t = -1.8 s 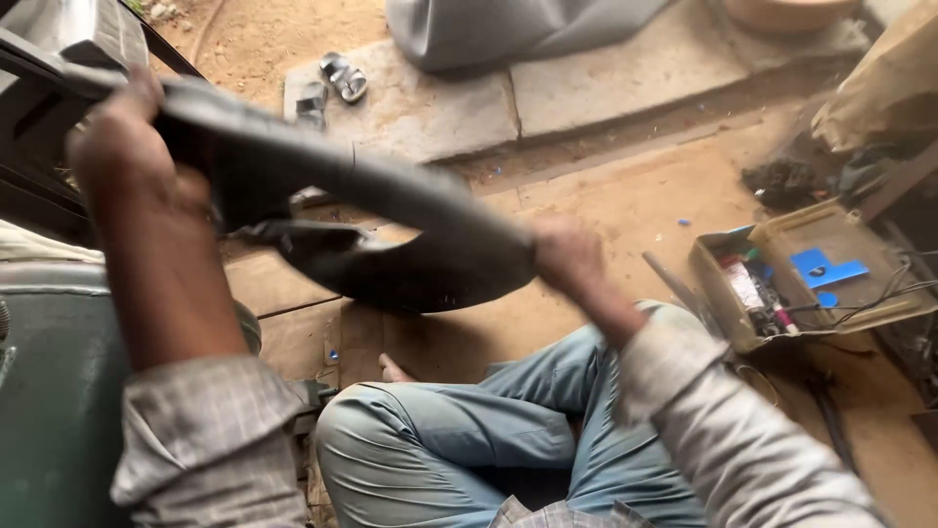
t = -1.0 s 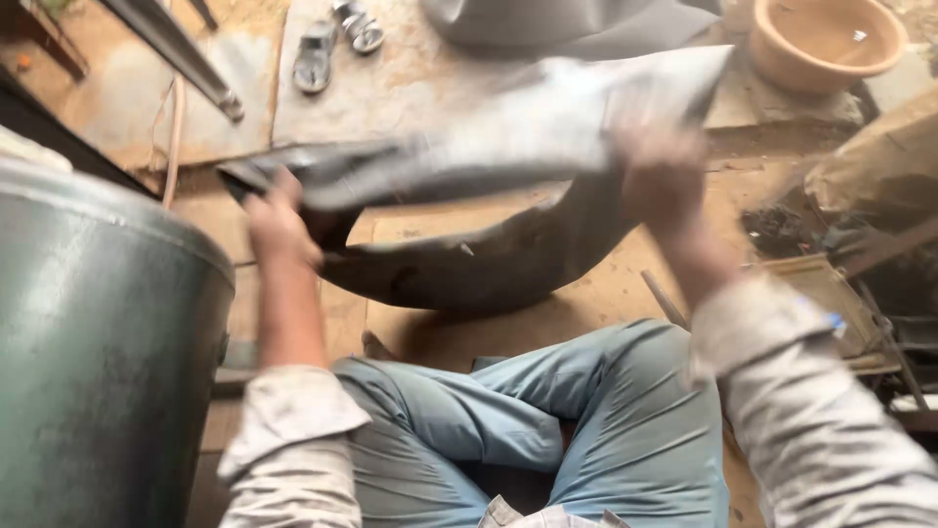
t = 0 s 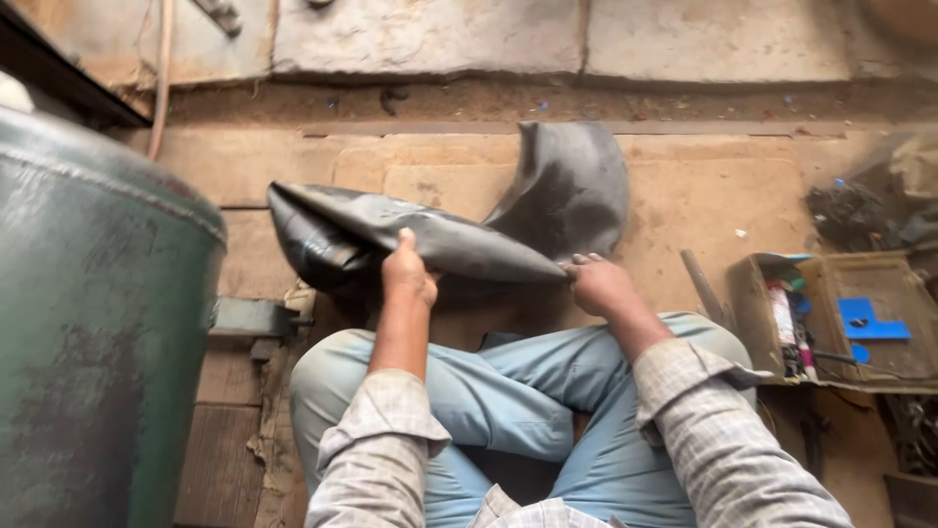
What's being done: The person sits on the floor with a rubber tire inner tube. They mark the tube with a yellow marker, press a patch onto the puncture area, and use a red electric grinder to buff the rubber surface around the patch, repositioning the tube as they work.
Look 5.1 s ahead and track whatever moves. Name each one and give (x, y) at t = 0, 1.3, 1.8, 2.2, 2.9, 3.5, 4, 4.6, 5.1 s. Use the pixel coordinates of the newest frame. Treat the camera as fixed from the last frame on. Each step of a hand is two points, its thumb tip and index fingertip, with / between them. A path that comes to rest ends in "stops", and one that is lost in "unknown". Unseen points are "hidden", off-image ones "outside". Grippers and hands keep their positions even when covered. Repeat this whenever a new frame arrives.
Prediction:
black rubber inner tube: (469, 242) (609, 116) (491, 244) (483, 233) (457, 217) (453, 236) (459, 240) (457, 231) (466, 233)
right hand: (573, 285)/(565, 264) (864, 16)/outside (617, 283)/(612, 261) (514, 327)/(530, 303) (468, 325)/(461, 309) (551, 273)/(525, 268) (566, 254)/(530, 252) (523, 290)/(526, 282) (523, 286)/(532, 277)

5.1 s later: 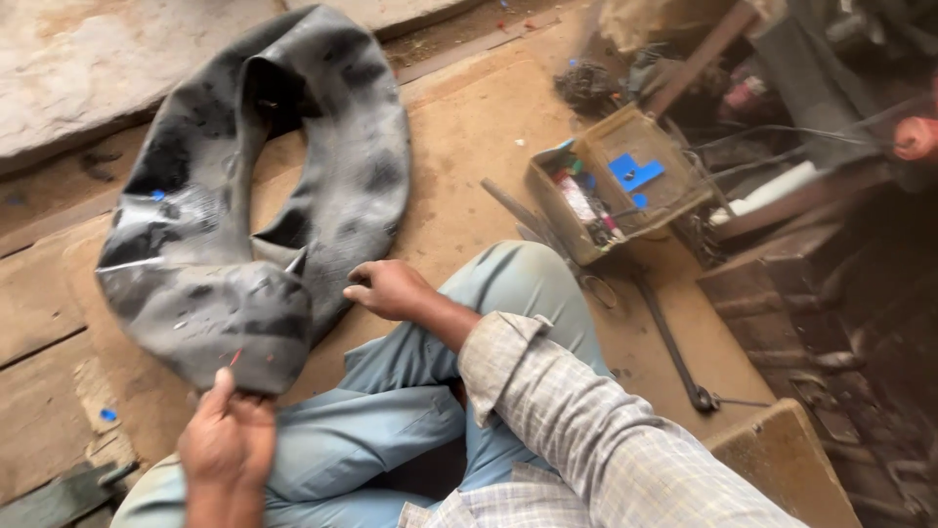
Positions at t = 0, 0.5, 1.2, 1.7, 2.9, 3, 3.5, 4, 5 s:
black rubber inner tube: (242, 276) (245, 294) (244, 296) (238, 310) (262, 282) stops
left hand: (218, 370)/(228, 342) (237, 380)/(254, 369) (222, 383)/(238, 359) (261, 392)/(260, 385) (310, 369)/(313, 358) (311, 368)/(311, 354) (316, 368)/(318, 354) (300, 365)/(301, 345) (290, 373)/(299, 354)
right hand: (346, 291)/(355, 275) (340, 318)/(344, 299) (470, 254)/(478, 229) (365, 325)/(365, 299) (308, 293)/(334, 294) stops

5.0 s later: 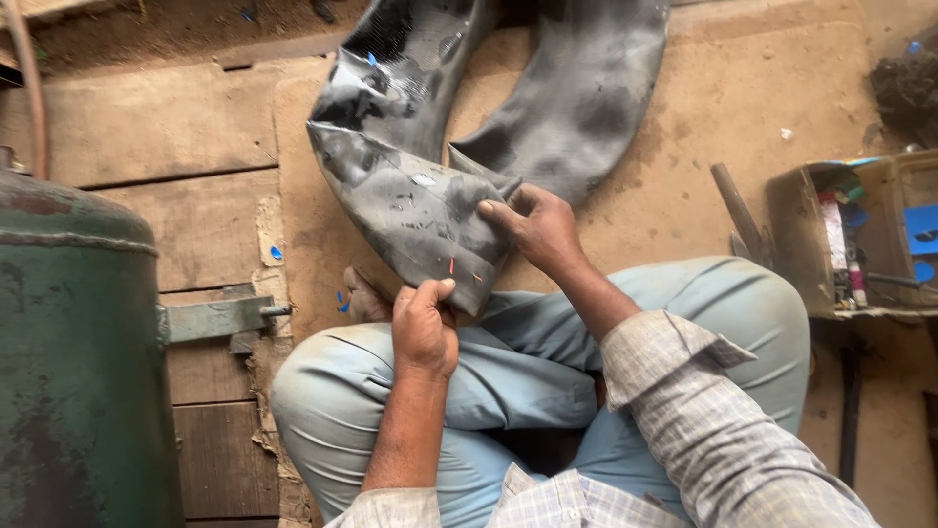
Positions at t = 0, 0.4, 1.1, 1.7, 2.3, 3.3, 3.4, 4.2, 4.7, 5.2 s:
black rubber inner tube: (447, 179) (443, 178) (438, 180) (440, 176) (438, 177) (435, 180) (432, 178) (426, 176) (435, 149) (440, 154)
left hand: (443, 282)/(452, 264) (434, 281)/(438, 263) (399, 264)/(424, 248) (400, 262)/(429, 250) (398, 263)/(431, 252) (395, 264)/(431, 253) (394, 264)/(431, 254) (386, 261)/(416, 249) (384, 243)/(393, 212) (343, 237)/(338, 274)
right hand: (483, 208)/(503, 218) (480, 206)/(502, 222) (457, 265)/(465, 244) (452, 264)/(456, 259) (456, 246)/(459, 245) (449, 255)/(453, 250) (449, 253)/(452, 248) (547, 162)/(548, 138) (542, 149)/(545, 134) outside

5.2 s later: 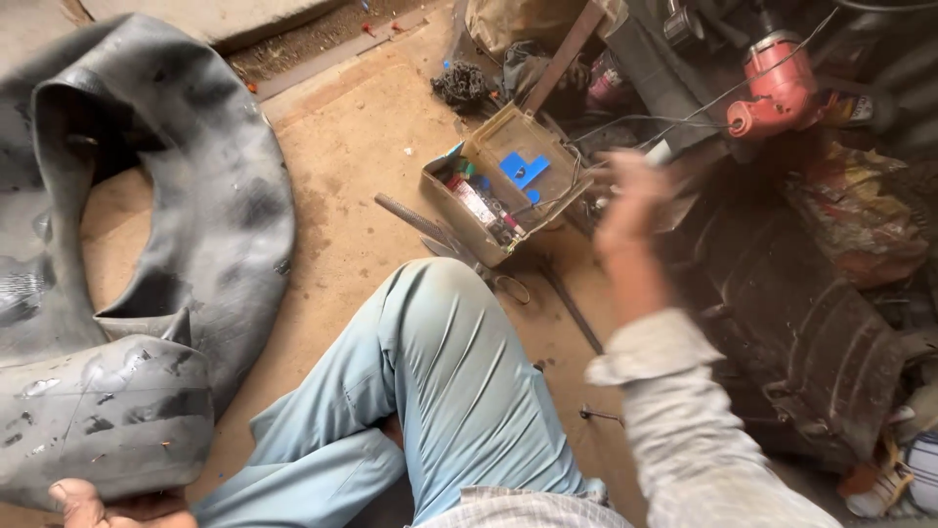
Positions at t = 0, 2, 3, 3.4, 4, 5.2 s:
black rubber inner tube: (154, 315) (100, 361) (91, 368) (88, 376) (70, 371) (59, 364)
red electric drill grinder: (774, 85) hidden (477, 296) (417, 354) (414, 343) (414, 343)
left hand: (73, 459)/(92, 500) (64, 465)/(99, 421) (80, 483)/(115, 436) (74, 483)/(118, 437) (66, 467)/(106, 420) (65, 468)/(95, 426)

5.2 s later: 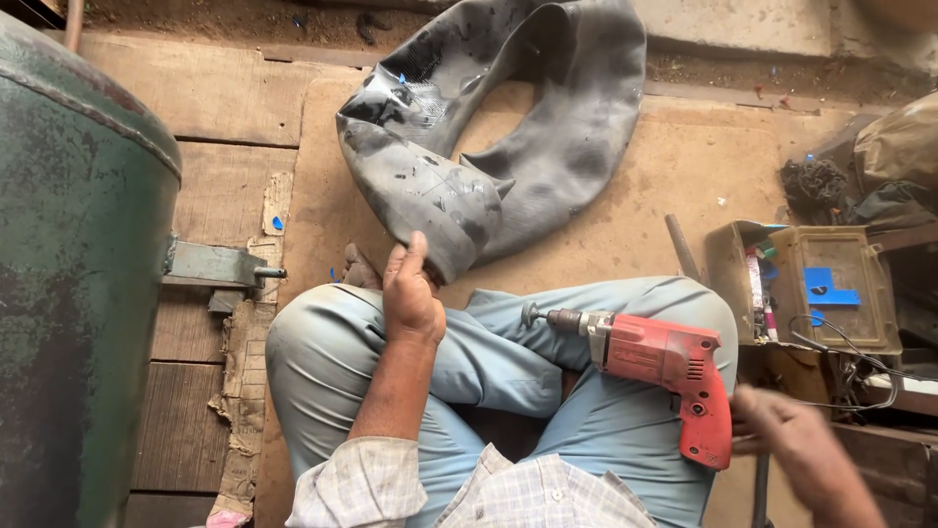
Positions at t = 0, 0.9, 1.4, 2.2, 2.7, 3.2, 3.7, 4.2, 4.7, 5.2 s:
black rubber inner tube: (454, 176) (453, 191) (439, 184) stops
red electric drill grinder: (660, 359) (598, 335) (557, 340) (551, 339) (550, 337) stops
left hand: (408, 235)/(423, 227) (404, 244)/(422, 232) (403, 245)/(421, 236) (404, 246)/(423, 244) stops
right hand: (744, 386)/(730, 396) (642, 367)/(594, 391) (615, 360)/(570, 398) (597, 354)/(559, 394) (597, 353)/(559, 392) (597, 349)/(558, 390) (597, 349)/(560, 389) (586, 342)/(550, 381) (589, 344)/(552, 384) (595, 348)/(559, 388)

